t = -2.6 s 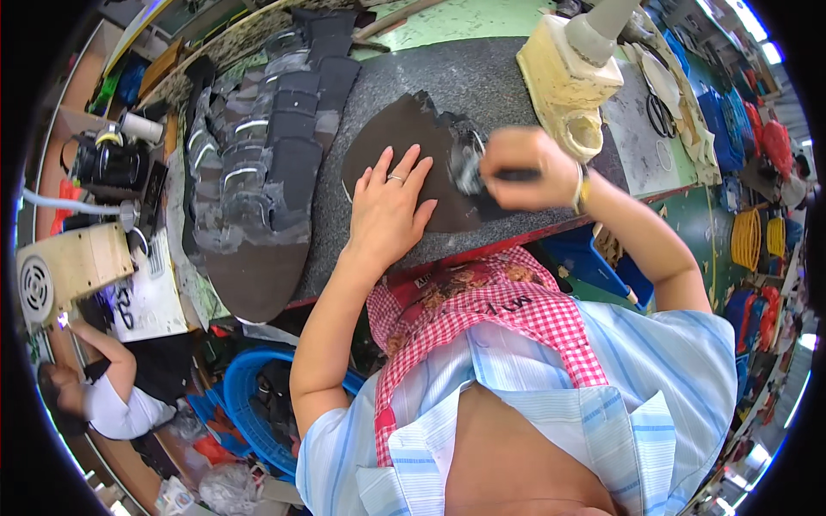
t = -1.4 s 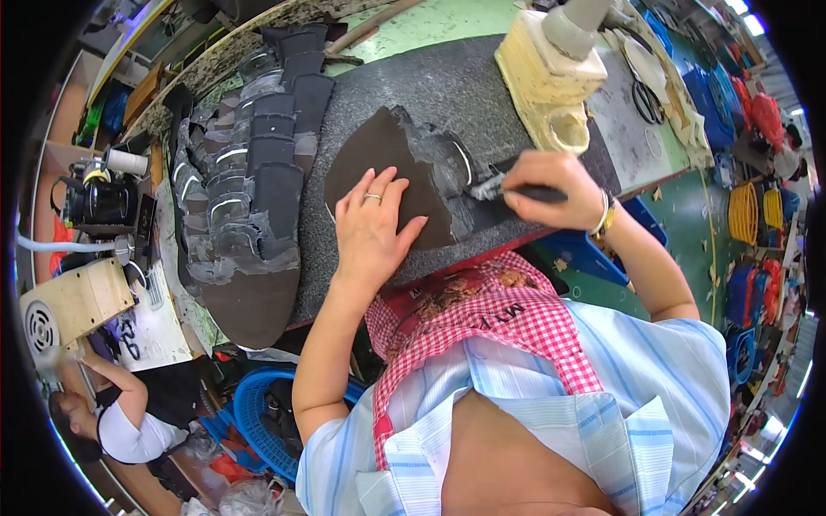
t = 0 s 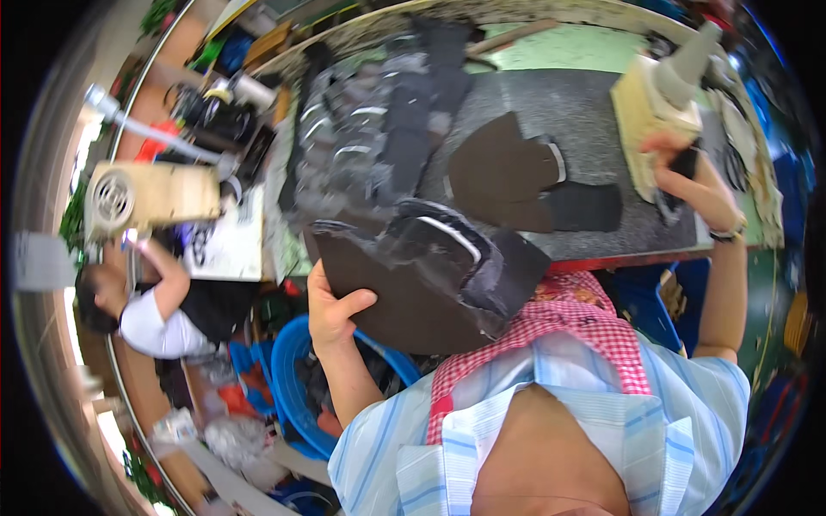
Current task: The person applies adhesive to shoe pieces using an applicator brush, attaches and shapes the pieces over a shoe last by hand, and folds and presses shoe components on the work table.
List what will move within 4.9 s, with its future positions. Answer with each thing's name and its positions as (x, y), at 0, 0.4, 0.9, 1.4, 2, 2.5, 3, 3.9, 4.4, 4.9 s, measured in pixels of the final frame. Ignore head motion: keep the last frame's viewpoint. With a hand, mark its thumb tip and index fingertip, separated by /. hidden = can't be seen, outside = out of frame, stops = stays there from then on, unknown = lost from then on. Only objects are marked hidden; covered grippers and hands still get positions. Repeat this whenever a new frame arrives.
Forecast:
brown and black shoe upper: (413, 279) (337, 248) (359, 218) stops
brown and black shoe upper: (519, 181) (519, 181) (522, 175) (516, 165) (518, 174) (514, 177) (515, 175) (508, 182) (420, 237) (376, 268)
black glue brush: (678, 181) (674, 173) (674, 164) (665, 157) (572, 115) (548, 135) (584, 115) (650, 143) (679, 158) (679, 158)
left hand: (377, 297)/(357, 253) (322, 260)/(300, 248) (507, 218)/(506, 173) (527, 220)/(525, 188) (518, 202)/(515, 181) (508, 193)/(508, 179) (508, 198)/(509, 182) (494, 162)/(472, 122) (397, 273)/(362, 257) (365, 296)/(351, 280)
right hand: (653, 176)/(641, 149) (670, 151)/(677, 162) (665, 162)/(672, 157) (661, 141)/(659, 154) (565, 130)/(568, 139) (540, 139)/(550, 140) (575, 120)/(581, 124) (635, 146)/(637, 140) (684, 137)/(700, 116) (405, 230)/(395, 215)

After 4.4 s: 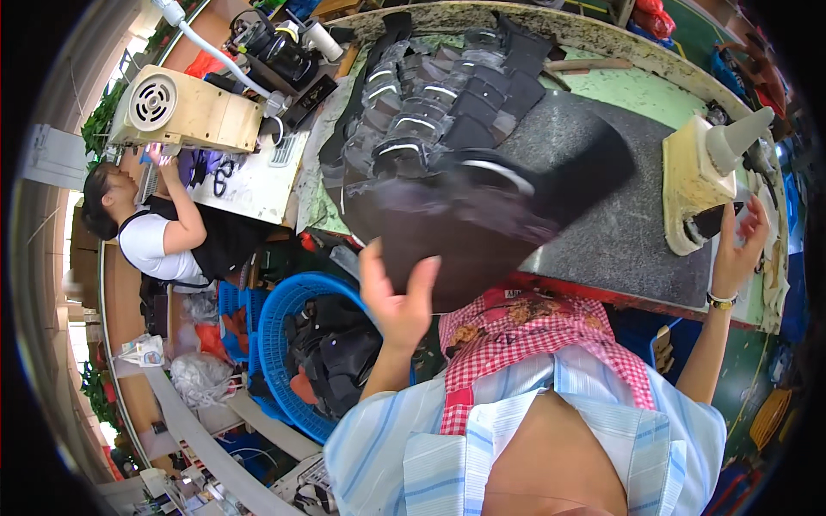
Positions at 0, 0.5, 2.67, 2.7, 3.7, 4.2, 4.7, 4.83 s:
brown and black shoe upper: (465, 226) (400, 247) (538, 154) stops
black glue brush: (712, 219) (712, 219) (712, 219) (712, 219) (728, 271) (685, 247) (717, 286) (709, 267)
cream glue pot with cone spout: (697, 174) (697, 174) (697, 174) (697, 174) (694, 220) (698, 215) (689, 221) (685, 223)
left hand: (434, 255)/(404, 229) (384, 271)/(374, 252) (525, 149)/(507, 98) (565, 158)/(555, 98) (696, 211)/(717, 141) (697, 221)/(725, 147) stops
right hand: (720, 205)/(737, 190) (448, 217)/(440, 200) (750, 169)/(760, 174) (745, 187)/(753, 194) (736, 259)/(732, 252) (663, 251)/(684, 246) (702, 285)/(714, 287) (692, 265)/(702, 265)

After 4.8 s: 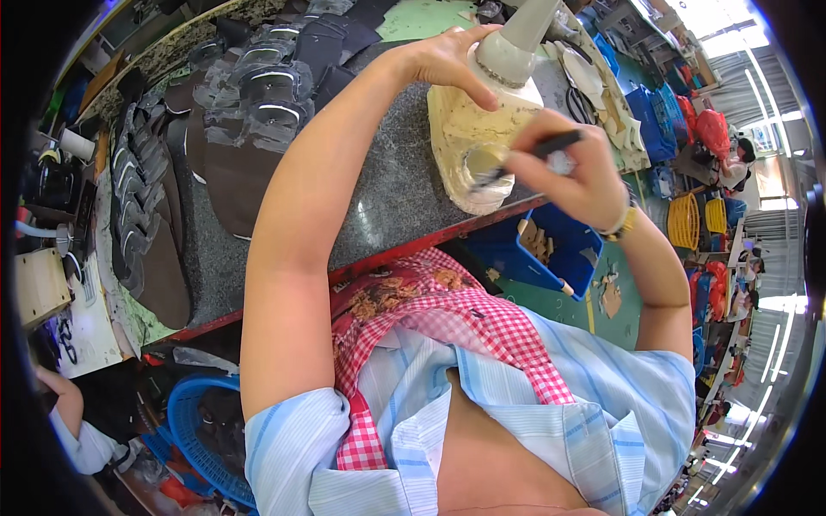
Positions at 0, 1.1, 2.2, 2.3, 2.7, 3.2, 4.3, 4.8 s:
black glue brush: (529, 157) (491, 171) (482, 60) (480, 57) (490, 70) (478, 74) stops
left hand: (490, 111)/(500, 28) (471, 134)/(508, 44) (454, 82)/(419, 83) (454, 81)/(418, 83) (473, 86)/(410, 78) (418, 169)/(400, 159) (476, 149)/(444, 89) (477, 148)/(447, 91)
right hand: (508, 163)/(523, 156) (482, 177)/(490, 167) (528, 129)/(582, 72) (526, 123)/(574, 71) (571, 69)/(574, 71) (539, 116)/(538, 51) (545, 112)/(542, 68) (549, 103)/(556, 71)

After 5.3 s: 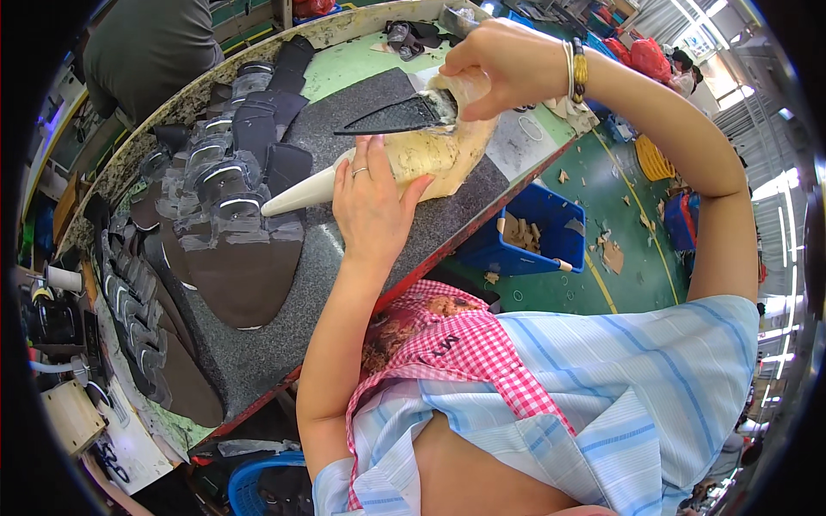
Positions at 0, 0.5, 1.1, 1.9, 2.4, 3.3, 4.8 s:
right hand: (473, 113)/(456, 71) (479, 118)/(449, 72) (470, 131)/(451, 77) (440, 103)/(440, 74) (448, 89)/(450, 68) (467, 133)/(473, 65) (457, 110)/(463, 97)

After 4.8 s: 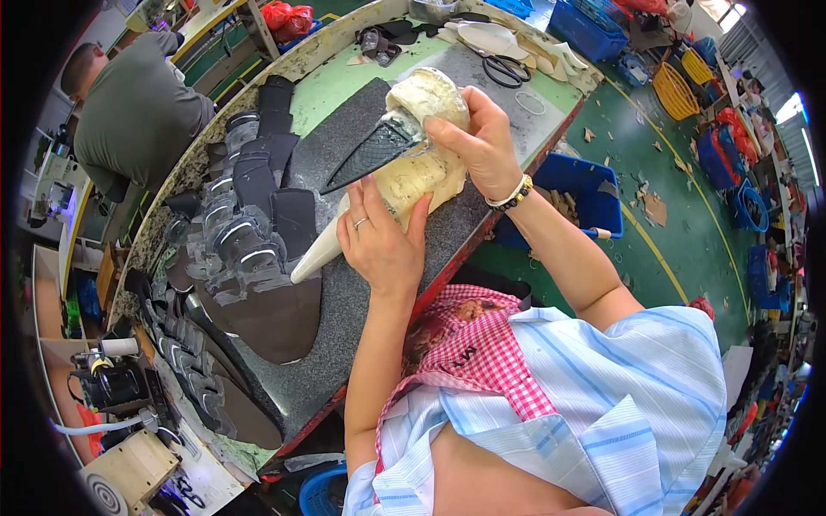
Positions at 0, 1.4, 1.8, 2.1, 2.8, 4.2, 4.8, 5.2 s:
black glue brush: (372, 154) (374, 155) (376, 155) (376, 156) (393, 160) stops
cream glue pot with cone spout: (413, 183) (418, 176) (421, 174) (420, 174) (431, 171) stops
left hand: (425, 197)/(366, 175) (430, 193)/(373, 174) (432, 194)/(376, 175) (432, 190)/(374, 174) (449, 191)/(398, 167) stops
right hand: (427, 121)/(434, 101) (414, 108)/(421, 94) (434, 126)/(433, 107) (420, 106)/(427, 102) (453, 111)/(445, 98) (427, 101)/(426, 103) (427, 87)/(421, 104) (421, 102)/(431, 106)

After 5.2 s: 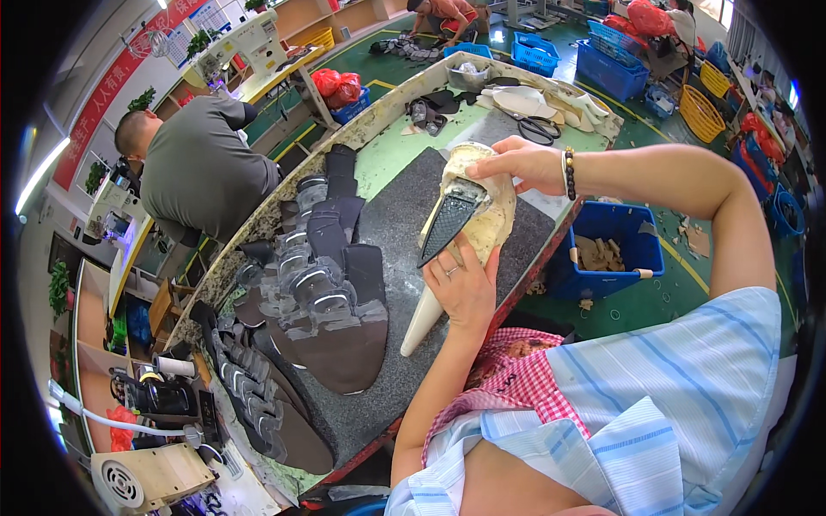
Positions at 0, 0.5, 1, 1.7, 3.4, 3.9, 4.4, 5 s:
left hand: (497, 247)/(456, 229) (497, 245)/(457, 226) (476, 254)/(440, 228) (479, 254)/(442, 229) (484, 248)/(448, 224) (483, 251)/(446, 227) (485, 251)/(448, 226) (490, 257)/(448, 230)
right hand: (468, 169)/(477, 171) (441, 164)/(462, 168) (484, 180)/(472, 173) (482, 175)/(479, 179) (440, 159)/(455, 163) (491, 172)/(477, 164) (460, 157)/(466, 169) (469, 159)/(466, 169)

